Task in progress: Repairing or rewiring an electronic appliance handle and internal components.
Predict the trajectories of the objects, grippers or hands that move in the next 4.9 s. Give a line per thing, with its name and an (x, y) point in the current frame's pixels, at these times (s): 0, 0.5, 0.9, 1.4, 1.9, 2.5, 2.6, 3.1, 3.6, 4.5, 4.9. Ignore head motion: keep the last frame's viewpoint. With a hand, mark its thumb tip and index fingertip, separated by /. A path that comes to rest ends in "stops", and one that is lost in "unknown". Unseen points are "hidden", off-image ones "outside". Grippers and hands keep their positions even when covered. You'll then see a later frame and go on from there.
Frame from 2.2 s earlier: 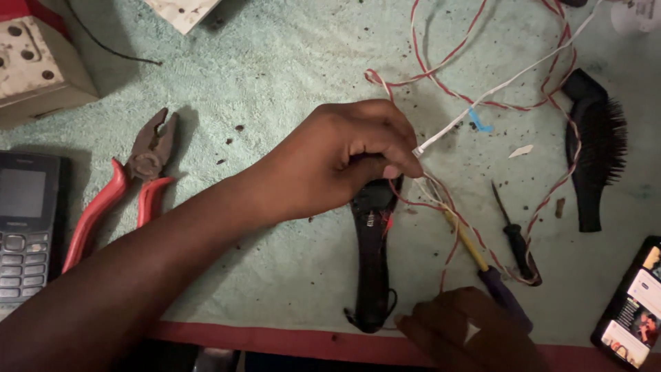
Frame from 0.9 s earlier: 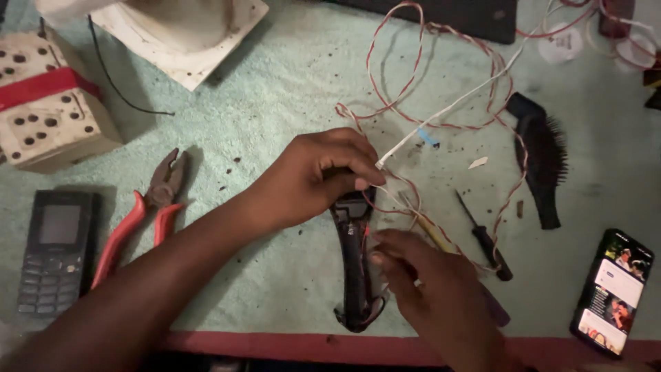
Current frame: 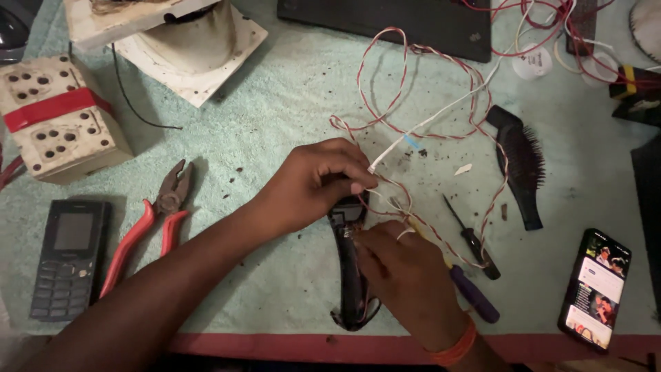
white charging cable: (408, 133) (404, 136) (403, 136) (402, 137) (403, 137) (399, 135) (398, 135) (398, 137) (396, 136) (394, 138) (390, 138)
red and white twisted wire: (432, 231) (431, 231) (430, 232) (429, 232) (430, 232) (422, 226) (412, 218) (424, 228) (426, 228) (415, 223) (411, 223)
right hand: (360, 248)/(359, 232) (355, 251)/(350, 239) (353, 245)/(358, 233) (352, 242)/(362, 215) (353, 242)/(358, 192) (356, 252)/(364, 241) (369, 258)/(380, 248) (392, 285)/(382, 272) (401, 287)/(376, 277) (381, 271)/(374, 266) (365, 261)/(367, 260)

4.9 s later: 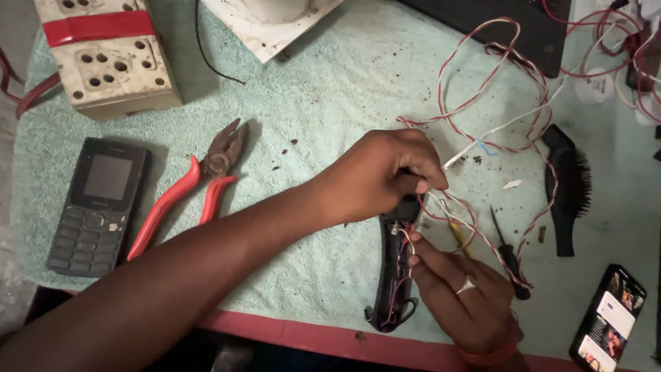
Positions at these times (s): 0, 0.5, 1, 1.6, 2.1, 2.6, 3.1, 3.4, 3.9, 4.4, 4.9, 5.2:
red and white twisted wire: (479, 234) (479, 235) (480, 234) (487, 231) (489, 234) (488, 234) (490, 233) stops
right hand: (417, 261)/(421, 260) (417, 255)/(420, 259) (417, 261)/(418, 260) (415, 258)/(415, 256) (419, 259)/(417, 257) (417, 255)/(418, 257) (419, 253)/(422, 259) (418, 245)/(424, 258) (430, 255)/(434, 266) (444, 260)/(452, 276) (434, 253)/(434, 254) (431, 252)/(428, 252)

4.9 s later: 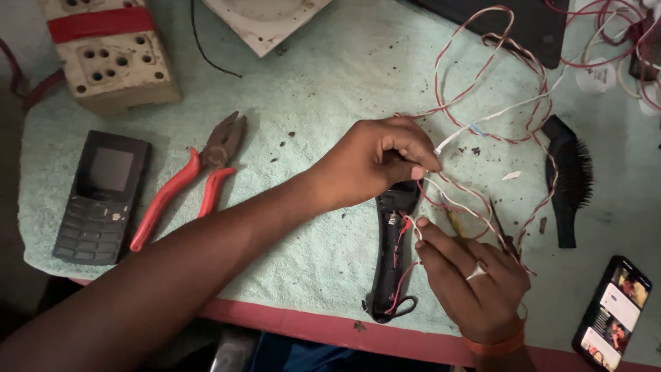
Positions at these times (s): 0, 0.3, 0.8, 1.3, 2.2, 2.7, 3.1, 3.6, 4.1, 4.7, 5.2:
white charging cable: (471, 125) (470, 126) (469, 125) (471, 124) (463, 120) (461, 122) (463, 123) (469, 121) (468, 118) (480, 126) (486, 131)
red and white twisted wire: (489, 222) (487, 222) (485, 221) (488, 223) (470, 211) (467, 216) (469, 216) (475, 210) (474, 215) (470, 221) (482, 223)
left hand: (422, 175)/(434, 170) (423, 175)/(437, 168) (422, 173)/(435, 168) (422, 175)/(437, 169) (409, 172)/(423, 163) (403, 172)/(417, 166) (406, 172)/(419, 165) (406, 169)/(413, 163) (406, 167)/(415, 163) (413, 176)/(427, 170) (417, 181)/(436, 175)
right hand: (428, 241)/(427, 242) (425, 240)/(421, 240) (423, 238)/(423, 242) (428, 242)/(426, 240) (413, 240)/(412, 240) (412, 252)/(411, 243) (410, 247)/(410, 244) (423, 267)/(427, 268) (420, 263)/(430, 269) (440, 275)/(434, 267) (431, 272)/(436, 251)

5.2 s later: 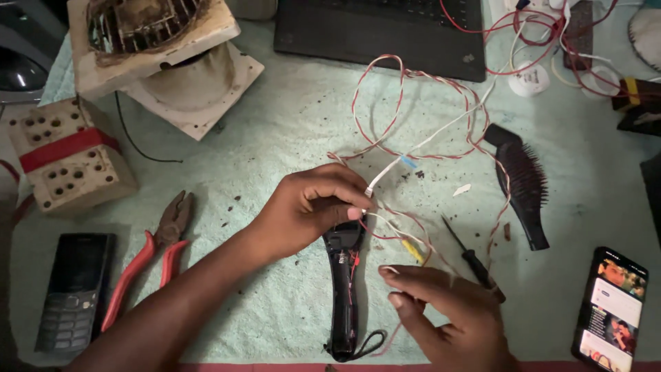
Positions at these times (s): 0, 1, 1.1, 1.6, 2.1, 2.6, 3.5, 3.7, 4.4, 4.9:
white charging cable: (403, 156) (408, 160) (406, 158) (406, 159) (410, 164) (409, 171) (407, 159) (391, 129) (409, 153) (401, 143)
red and white twisted wire: (426, 241) (427, 204) (427, 204) (431, 202) (429, 203) (413, 198) (426, 202) (423, 208) (424, 202) (430, 204)
left hand: (357, 214)/(370, 206) (361, 223)/(371, 215) (358, 220)/(370, 210) (368, 233)/(376, 215) (365, 219)/(369, 213) (358, 222)/(365, 219) (363, 212)/(375, 188) (339, 178)/(347, 169) (367, 236)/(385, 193) (369, 223)/(384, 184)
right hand: (394, 299)/(391, 277) (370, 233)/(366, 220) (372, 236)/(374, 227) (385, 230)/(385, 225) (379, 238)/(375, 232) (378, 242)/(376, 236) (369, 258)/(374, 246) (374, 257)/(374, 247) (394, 235)/(390, 232) (386, 244)/(383, 227)

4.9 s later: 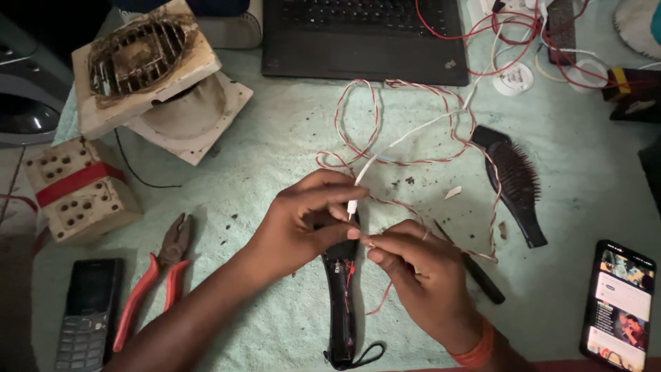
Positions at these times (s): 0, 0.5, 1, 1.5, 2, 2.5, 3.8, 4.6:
white charging cable: (380, 153) (392, 165) (396, 160) (395, 161) (399, 161) (394, 162) stops
red and white twisted wire: (413, 211) (415, 213) (417, 213) (427, 209) (435, 210) (428, 208) (426, 209) (408, 207)
left hand: (355, 232)/(367, 193) (353, 224)/(369, 206) (352, 220)/(365, 204) (356, 227)/(362, 212) (358, 226)/(366, 209) (357, 224)/(363, 209) (354, 217)/(361, 205) (353, 222)/(365, 206)
right hand: (372, 252)/(368, 236) (373, 257)/(367, 254) (377, 256)/(374, 255) (379, 249)/(382, 247) (382, 246)/(383, 244) (380, 243)/(382, 241) (367, 260)/(372, 241) (390, 237)/(380, 225)

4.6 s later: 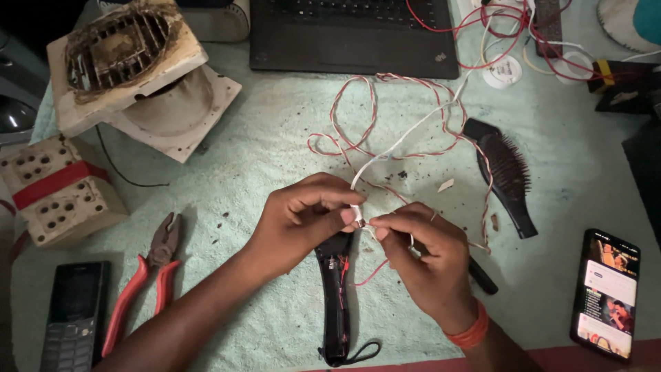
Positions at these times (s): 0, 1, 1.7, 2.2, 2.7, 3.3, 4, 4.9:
white charging cable: (388, 152) (378, 154) stops
red and white twisted wire: (403, 200) (412, 234) stops
right hand: (385, 231)/(376, 219) (365, 303)/(365, 283) (351, 337)/(340, 325) (353, 339)/(339, 323) (364, 306)/(339, 299) (342, 275)/(335, 262) (340, 274)/(346, 269) (345, 273)/(350, 269)

